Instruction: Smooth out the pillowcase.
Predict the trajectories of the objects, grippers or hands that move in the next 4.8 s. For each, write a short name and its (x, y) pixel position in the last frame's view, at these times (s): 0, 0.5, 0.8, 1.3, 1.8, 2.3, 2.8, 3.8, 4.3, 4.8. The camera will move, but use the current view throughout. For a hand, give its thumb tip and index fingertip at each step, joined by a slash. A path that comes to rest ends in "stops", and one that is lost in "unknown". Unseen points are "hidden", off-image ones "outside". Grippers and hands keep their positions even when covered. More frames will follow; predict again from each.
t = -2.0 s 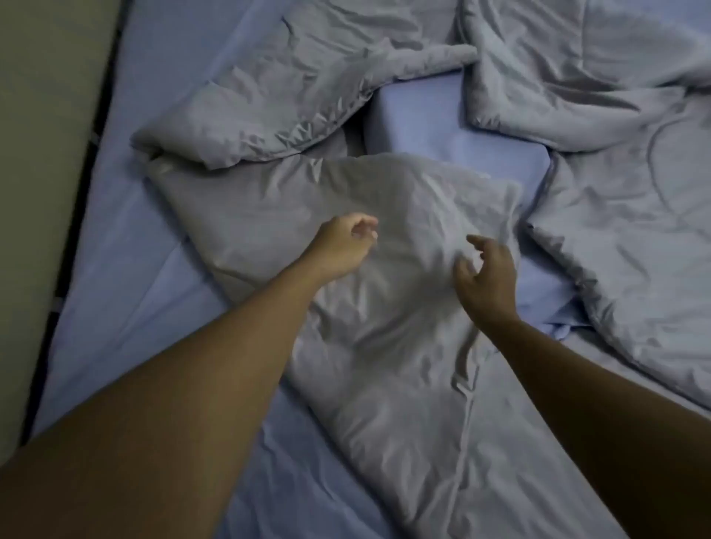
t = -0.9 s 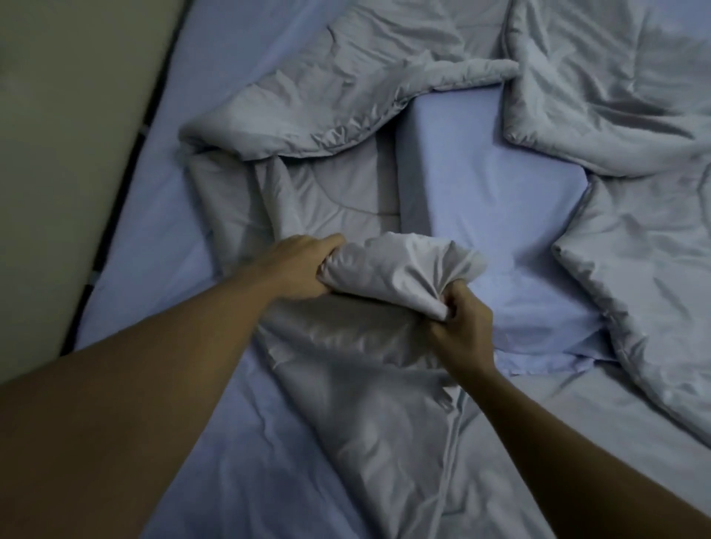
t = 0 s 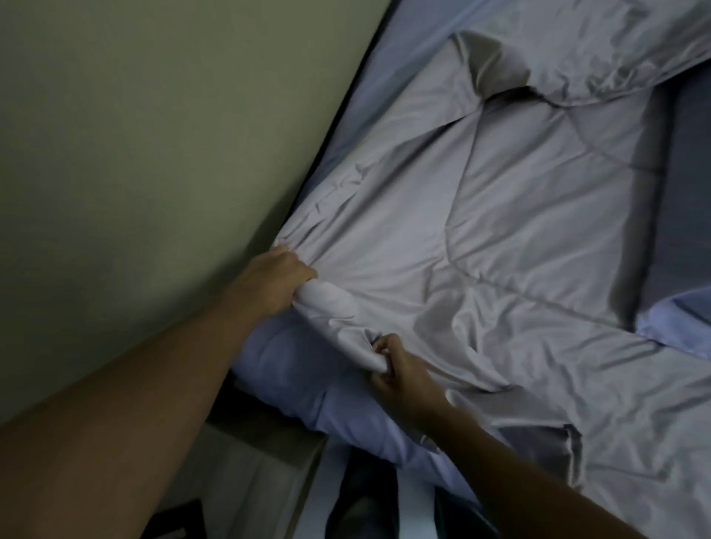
grey quilted comforter: (522, 233) (441, 287) (428, 278) (421, 269) outside stops
left hand: (292, 291)/(306, 285) (256, 317)/(254, 322) (289, 337)/(287, 307) (289, 349)/(280, 312) (391, 368)/(390, 334) outside outside outside outside outside
right hand: (372, 369)/(377, 359) (290, 451)/(278, 415) (341, 374)/(345, 344) (340, 386)/(355, 340) (476, 418)/(480, 374) outside outside outside outside outside

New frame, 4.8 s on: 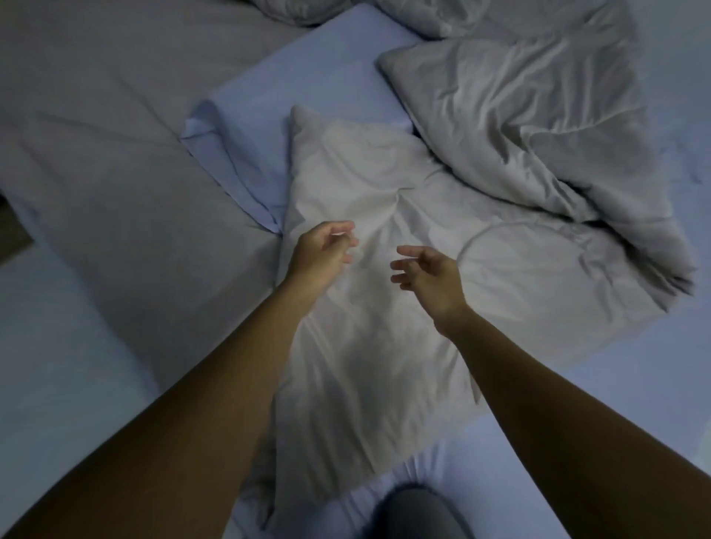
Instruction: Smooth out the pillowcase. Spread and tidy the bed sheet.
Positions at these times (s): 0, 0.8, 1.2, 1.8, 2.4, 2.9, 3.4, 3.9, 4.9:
grey quilted comforter: (355, 189) (368, 248) (333, 263) (370, 337) (507, 491) (498, 537) (315, 218) stops
left hand: (349, 236)/(356, 227) (352, 233)/(344, 228) (367, 319)/(370, 298) outside/(456, 509) outside outside outside outside outside
right hand: (411, 264)/(400, 256) (377, 208)/(386, 203) (412, 307)/(421, 266) outside outside outside outside outside outside

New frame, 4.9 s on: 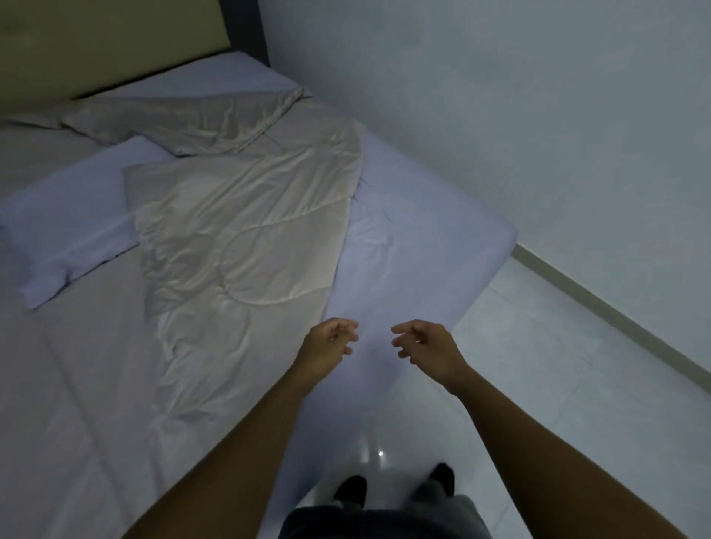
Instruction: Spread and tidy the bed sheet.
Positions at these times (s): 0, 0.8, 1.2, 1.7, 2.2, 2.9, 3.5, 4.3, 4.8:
grey quilted comforter: (167, 278) (167, 278) (167, 278) (167, 278) (167, 278) (187, 277) (182, 281) (228, 268) (270, 274)
left hand: (350, 329)/(357, 328) (385, 171)/(388, 165) (317, 127)/(319, 121) (219, 134)/(218, 130) (179, 198)/(155, 200) (224, 203)/(206, 215) (320, 197)/(285, 199) (491, 198)/(447, 209) (563, 227)/(524, 234)
right hand: (405, 340)/(392, 332) (421, 170)/(412, 169) (356, 143)/(349, 138) (251, 131)/(241, 133) (216, 168)/(201, 152) (242, 180)/(235, 170) (324, 182)/(311, 169) (489, 191)/(466, 194) (548, 206)/(537, 203)

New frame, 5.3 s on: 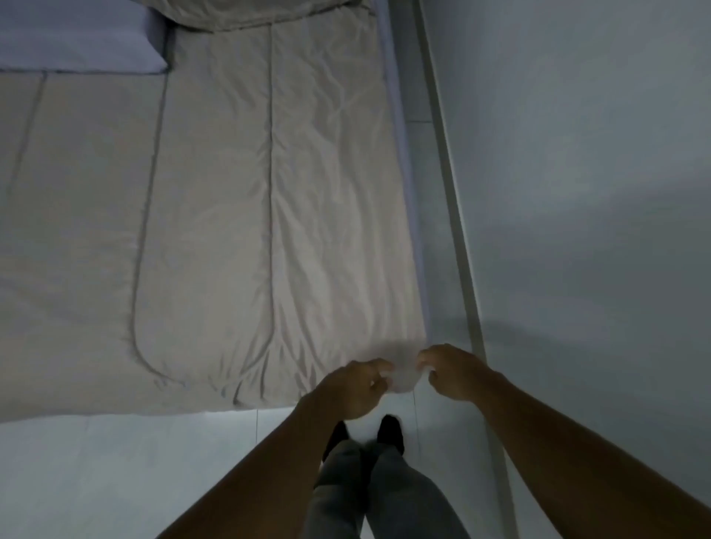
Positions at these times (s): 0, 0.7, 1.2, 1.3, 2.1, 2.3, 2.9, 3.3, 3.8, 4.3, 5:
grey quilted comforter: (189, 200) (189, 200) (189, 200) (189, 200) (189, 200) (189, 200) (189, 200) (189, 200) (189, 200) outside outside
left hand: (388, 379)/(391, 365) (510, 187)/(505, 185) outside outside outside outside outside outside outside outside/(196, 7) outside
right hand: (436, 373)/(418, 366) (529, 181)/(518, 177) (522, 18)/(512, 12) outside outside outside outside outside outside outside outside

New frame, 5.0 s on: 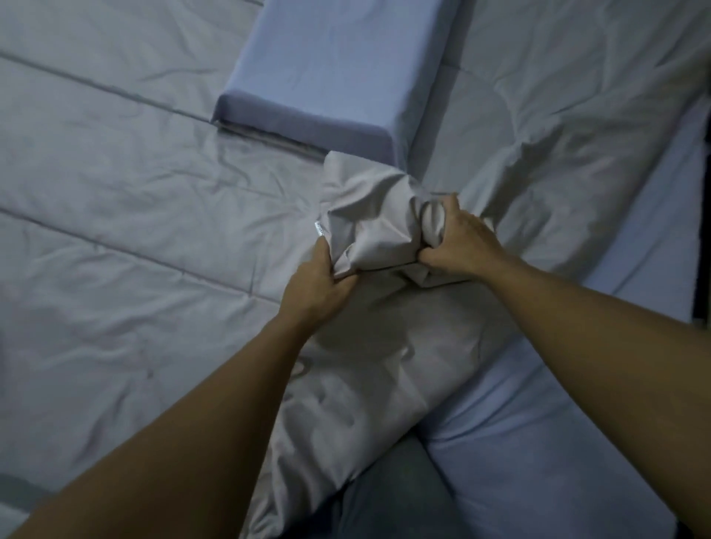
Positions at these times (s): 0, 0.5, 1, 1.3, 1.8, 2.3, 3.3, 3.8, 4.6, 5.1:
grey quilted comforter: (267, 211) (285, 226) (355, 253) (399, 273) (444, 300) (501, 292) (500, 342) (469, 336) (447, 330) (442, 330)
left hand: (355, 272)/(329, 237) (484, 427)/(459, 355) outside/(614, 532) outside outside outside outside outside outside outside
right hand: (418, 256)/(439, 209) (555, 412)/(576, 383) (683, 538)/(707, 507) outside outside outside outside outside outside outside

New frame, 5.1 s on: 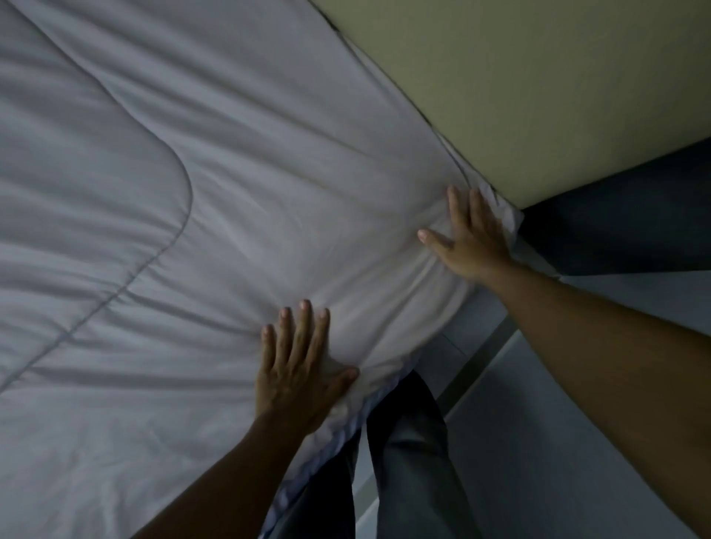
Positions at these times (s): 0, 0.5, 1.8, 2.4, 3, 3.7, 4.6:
grey quilted comforter: (200, 233) outside outside outside outside outside outside
left hand: (352, 371)/(319, 316) (287, 375)/(253, 315) unknown
right hand: (422, 231)/(454, 191) (354, 258)/(346, 208) outside outside outside outside outside

